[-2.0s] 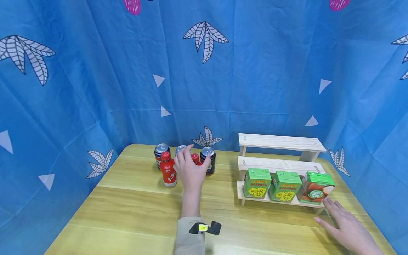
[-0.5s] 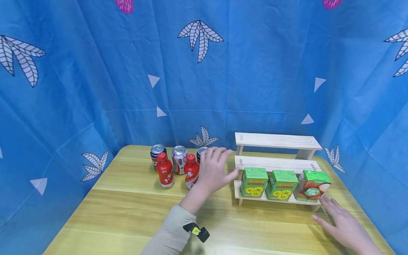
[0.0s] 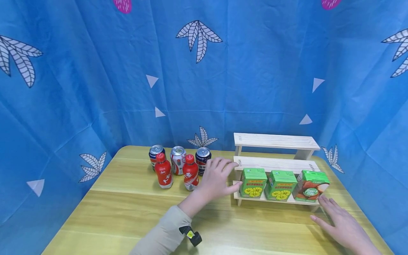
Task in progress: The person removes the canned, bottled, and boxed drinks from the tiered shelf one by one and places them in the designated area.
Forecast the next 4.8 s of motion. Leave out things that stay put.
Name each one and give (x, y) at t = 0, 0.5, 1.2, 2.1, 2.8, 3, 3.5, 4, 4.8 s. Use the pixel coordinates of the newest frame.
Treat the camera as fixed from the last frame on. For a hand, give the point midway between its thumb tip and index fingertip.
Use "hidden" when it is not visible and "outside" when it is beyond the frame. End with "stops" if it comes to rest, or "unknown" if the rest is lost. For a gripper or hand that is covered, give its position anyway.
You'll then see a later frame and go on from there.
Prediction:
green drink carton with yellow flowers: (253, 183) (253, 183) (254, 183) (253, 184) (249, 182) (246, 183) (238, 185) (227, 188) (204, 189)
left hand: (241, 172) (247, 178) (252, 180) (255, 180) (251, 179) (249, 179) (240, 183) (228, 187) (206, 188)

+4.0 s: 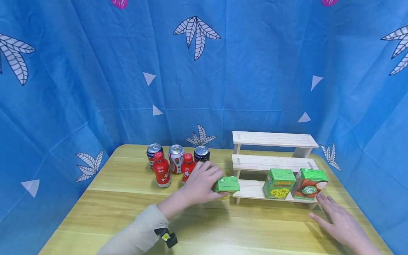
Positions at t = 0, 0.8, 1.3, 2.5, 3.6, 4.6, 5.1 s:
green drink carton with yellow flowers: (226, 187) (203, 188) (183, 188) (151, 191) (142, 191) stops
left hand: (227, 186) (205, 187) (186, 187) (154, 190) (146, 187) (142, 183) (142, 181)

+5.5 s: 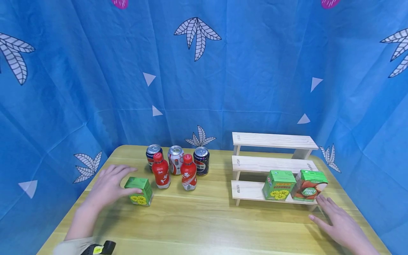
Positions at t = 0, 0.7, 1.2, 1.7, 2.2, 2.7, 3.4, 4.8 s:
left hand: (143, 179) (156, 176) (175, 177) (195, 177) (213, 177) (230, 179) (255, 180) (279, 182)

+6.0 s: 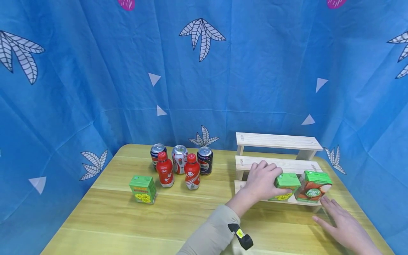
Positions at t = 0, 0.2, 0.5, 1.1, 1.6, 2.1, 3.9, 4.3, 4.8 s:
green drink carton with yellow flowers: (285, 186) (284, 186) (282, 186) (271, 187) (261, 188) (247, 191) (197, 197) (188, 196) (181, 195)
left hand: (286, 184) (284, 184) (282, 185) (271, 185) (262, 187) (249, 190) (201, 195) (192, 194) (185, 193)

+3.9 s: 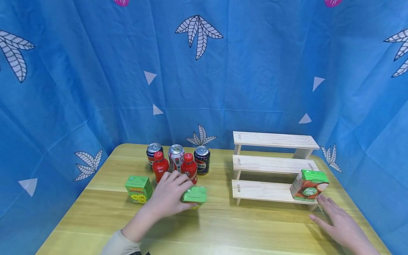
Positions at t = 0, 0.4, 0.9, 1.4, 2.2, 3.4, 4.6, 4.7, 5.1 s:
green drink carton with yellow flowers: (194, 197) (185, 196) (178, 195) (175, 196) (168, 195) stops
left hand: (198, 195) (189, 194) (182, 193) (179, 193) (173, 190) (171, 187) (185, 180) (189, 179) (206, 178)

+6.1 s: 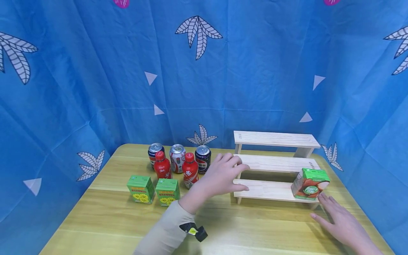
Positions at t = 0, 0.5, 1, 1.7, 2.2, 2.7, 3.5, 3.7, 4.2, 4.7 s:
green and brown coconut drink carton: (310, 184) (310, 184) (310, 184) (310, 184) (312, 184) (313, 185) (311, 183) (309, 182) (304, 183) (297, 183)
left hand: (250, 178) (270, 179) (287, 177) (306, 176) (312, 177) (315, 179) (312, 178) (310, 178) (304, 179) (296, 179)

